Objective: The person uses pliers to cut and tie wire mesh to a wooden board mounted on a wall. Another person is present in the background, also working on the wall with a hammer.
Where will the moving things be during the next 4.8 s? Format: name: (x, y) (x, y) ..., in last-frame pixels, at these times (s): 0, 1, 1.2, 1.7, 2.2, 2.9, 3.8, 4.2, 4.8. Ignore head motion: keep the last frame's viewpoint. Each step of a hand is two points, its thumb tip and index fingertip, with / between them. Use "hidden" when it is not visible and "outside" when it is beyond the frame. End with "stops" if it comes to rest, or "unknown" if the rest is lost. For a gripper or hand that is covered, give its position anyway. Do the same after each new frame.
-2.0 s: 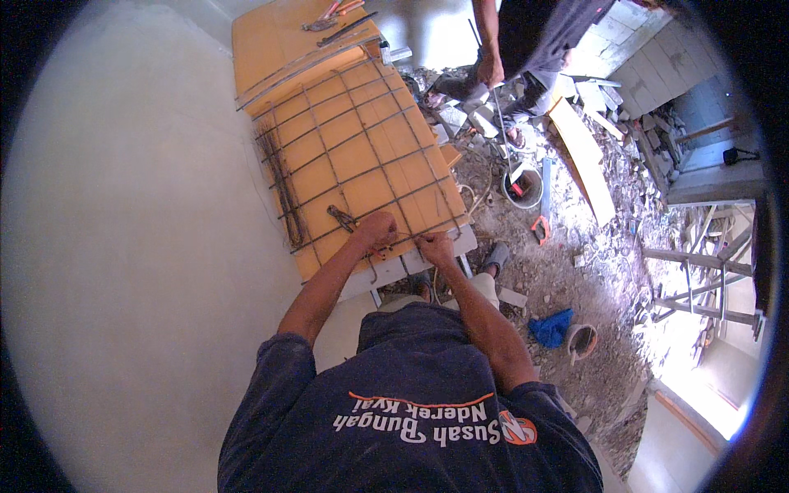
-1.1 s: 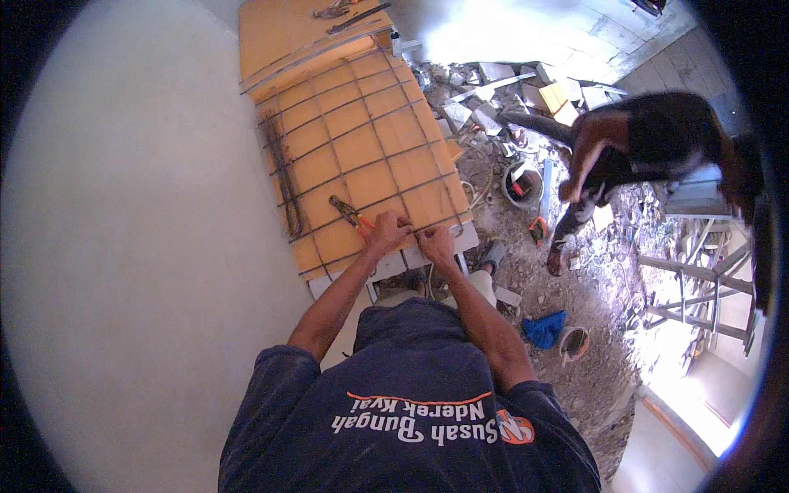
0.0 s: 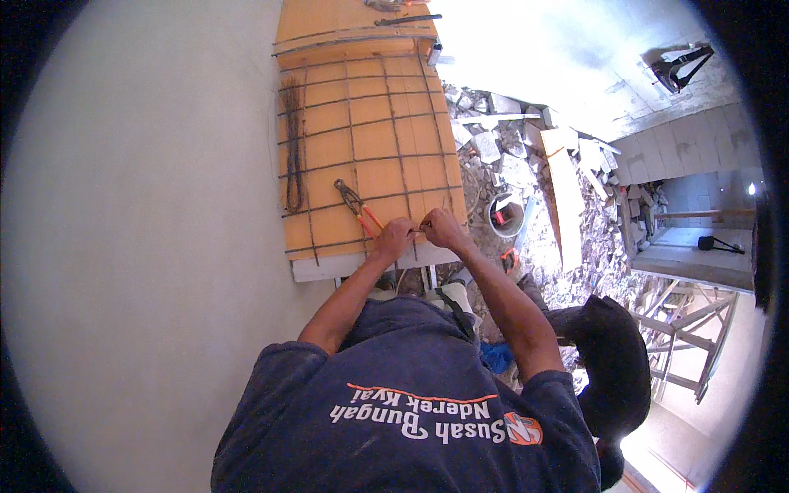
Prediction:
orange-handled pliers: (360, 210) (360, 210) (360, 210) (360, 210) (360, 210) (357, 202) (453, 220) (448, 258) (436, 254)
right hand: (425, 227)/(423, 225) (491, 491)/(474, 457) outside/(487, 480) outside outside (361, 218)/(360, 203) (463, 228)/(461, 221) (458, 259)/(450, 256) (446, 252)/(436, 253)

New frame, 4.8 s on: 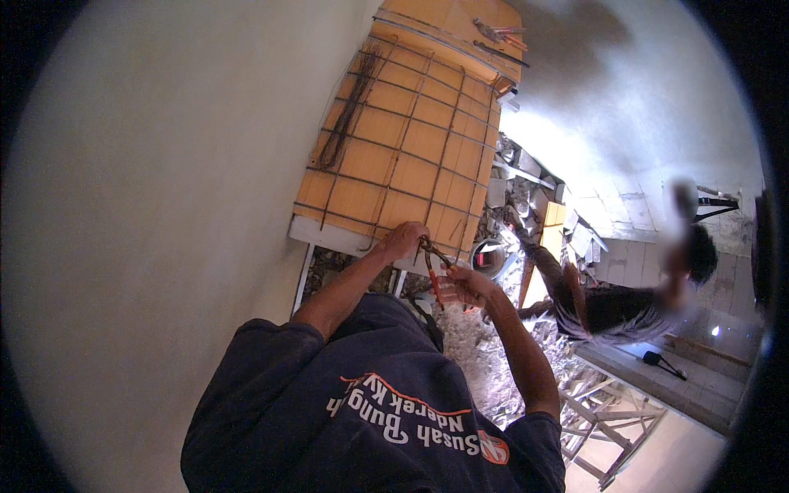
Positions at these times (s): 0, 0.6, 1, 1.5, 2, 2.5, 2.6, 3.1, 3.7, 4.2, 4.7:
orange-handled pliers: (440, 269) (448, 267) (454, 267) (452, 265) (450, 262) (450, 258) (450, 256) (448, 258) stops
short piece of thin tie wire: (427, 237) (427, 237) (423, 255) stops
left hand: (421, 238)/(425, 237) (422, 240)/(426, 236) (416, 267)/(411, 265) (418, 262)/(417, 264) stops
right hand: (451, 271)/(441, 268) (449, 270)/(446, 271) (451, 283)/(449, 268) (449, 286)/(448, 271) (451, 283)/(448, 269) (450, 269)/(462, 269) (454, 272)/(467, 274) (446, 273)/(449, 275) (444, 273)/(454, 272) (430, 263)/(432, 271) (446, 268)/(454, 260)

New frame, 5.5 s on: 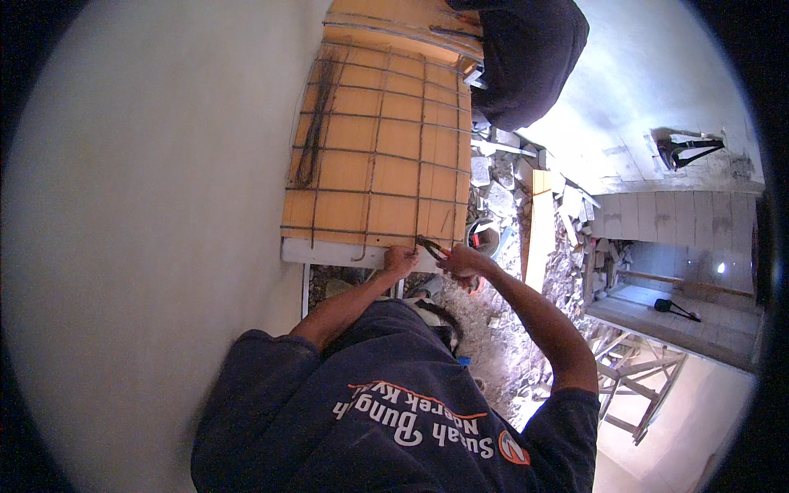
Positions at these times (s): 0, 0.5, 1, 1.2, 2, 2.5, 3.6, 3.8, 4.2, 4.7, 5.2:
orange-handled pliers: (443, 256) (449, 250) (441, 245) (446, 247) (441, 246) (447, 258) (447, 249) (451, 252) (431, 243) (440, 264) (444, 256)
right hand: (439, 264)/(453, 269) (455, 260)/(458, 247) (453, 261)/(461, 263) (447, 265)/(457, 265) (451, 254)/(457, 252) (452, 271)/(457, 259) (444, 260)/(453, 269) (454, 266)/(456, 249) (437, 251)/(444, 249) (440, 261)/(433, 274) (436, 265)/(445, 259)

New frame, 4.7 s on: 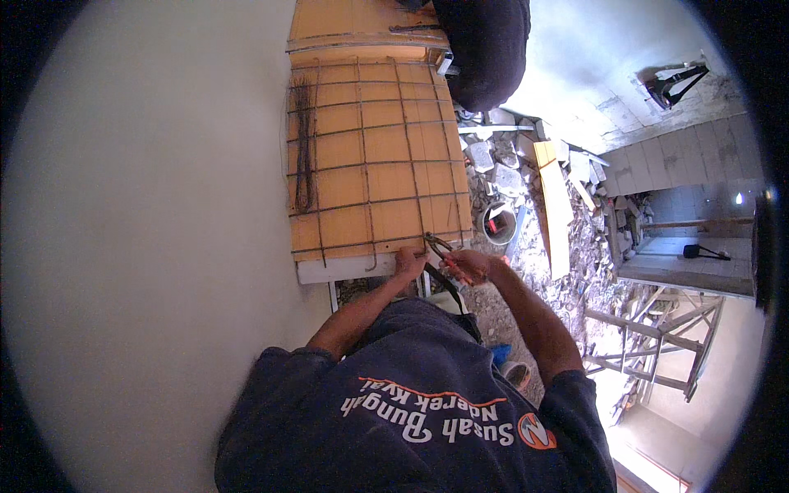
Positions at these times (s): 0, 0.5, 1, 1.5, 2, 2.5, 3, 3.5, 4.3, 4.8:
orange-handled pliers: (449, 256) (450, 247) (457, 249) (443, 261) (456, 249) (452, 250) (401, 250) (381, 224) (388, 225) (388, 225)
short piece of thin tie wire: (425, 246) (427, 244) (430, 245) (422, 246) (427, 247) (428, 236) (380, 227) (349, 224) (425, 219) (470, 235)
left hand: (430, 255)/(425, 257) (429, 254)/(426, 256) (430, 254)/(427, 255) (425, 255)/(423, 256) (429, 254)/(427, 259) (431, 233)/(429, 249) (383, 230)/(388, 237) (351, 233)/(357, 231) (422, 233)/(421, 230) (455, 241)/(460, 250)
right hand: (448, 253)/(444, 268) (446, 258)/(454, 249) (446, 247)/(450, 260) (438, 273)/(445, 268) (462, 255)/(467, 252) (460, 261)/(466, 252) (407, 262)/(401, 244) (388, 239)/(384, 218) (432, 211)/(426, 217) (495, 226)/(494, 214)

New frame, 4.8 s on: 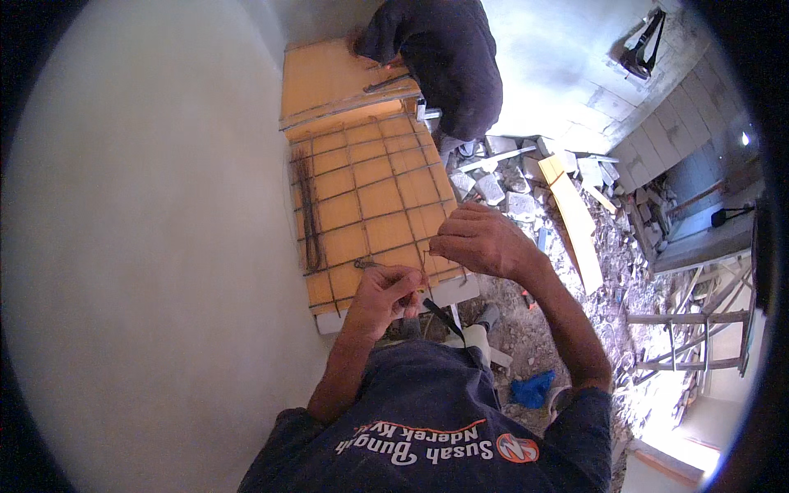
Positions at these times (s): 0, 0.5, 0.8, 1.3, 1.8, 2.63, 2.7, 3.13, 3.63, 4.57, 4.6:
short piece of thin tie wire: (425, 265) (378, 223) (403, 219) (401, 233) (409, 277) (458, 306) (461, 300) (515, 204) (519, 202) (497, 222) (494, 223)
left hand: (413, 273)/(423, 281) (375, 223)/(381, 215) (382, 217)/(386, 209) (369, 225)/(376, 207) (382, 264)/(389, 256) (450, 310)/(456, 302) (453, 301)/(458, 291) (419, 260)/(411, 254) (406, 206)/(400, 208) (401, 210)/(393, 213) (401, 210)/(393, 213)
right hand: (445, 253)/(440, 241) (422, 248)/(422, 225) (410, 239)/(409, 223) (414, 246)/(405, 241) (426, 284)/(420, 277) (464, 319)/(462, 317) (469, 310)/(466, 307) (523, 210)/(520, 210) (527, 206)/(524, 207) (504, 220)/(501, 221) (501, 221)/(498, 222)

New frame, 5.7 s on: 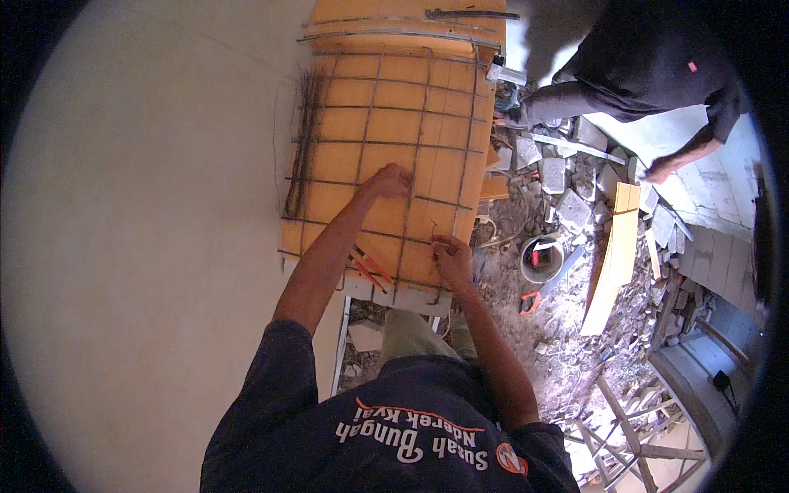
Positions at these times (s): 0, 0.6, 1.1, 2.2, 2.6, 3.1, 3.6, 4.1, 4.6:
short piece of thin tie wire: (434, 234) (423, 210) (432, 207) (417, 197) (412, 200) (415, 199) (419, 201) (425, 198) (419, 194)
left hand: (413, 191)/(412, 185) (411, 195)/(419, 182) (410, 195)/(418, 181) (406, 181)/(401, 182) (411, 186)/(404, 185) (411, 192)/(407, 191) (416, 211)/(415, 193) (415, 201)/(414, 195) (421, 185)/(417, 182)
right hand: (437, 245)/(435, 242) (427, 219)/(429, 217) (435, 213)/(440, 213) (420, 206)/(415, 207) (417, 207)/(417, 210) (419, 204)/(414, 209) (426, 195)/(421, 202) (431, 196)/(431, 210) (407, 198)/(415, 208)

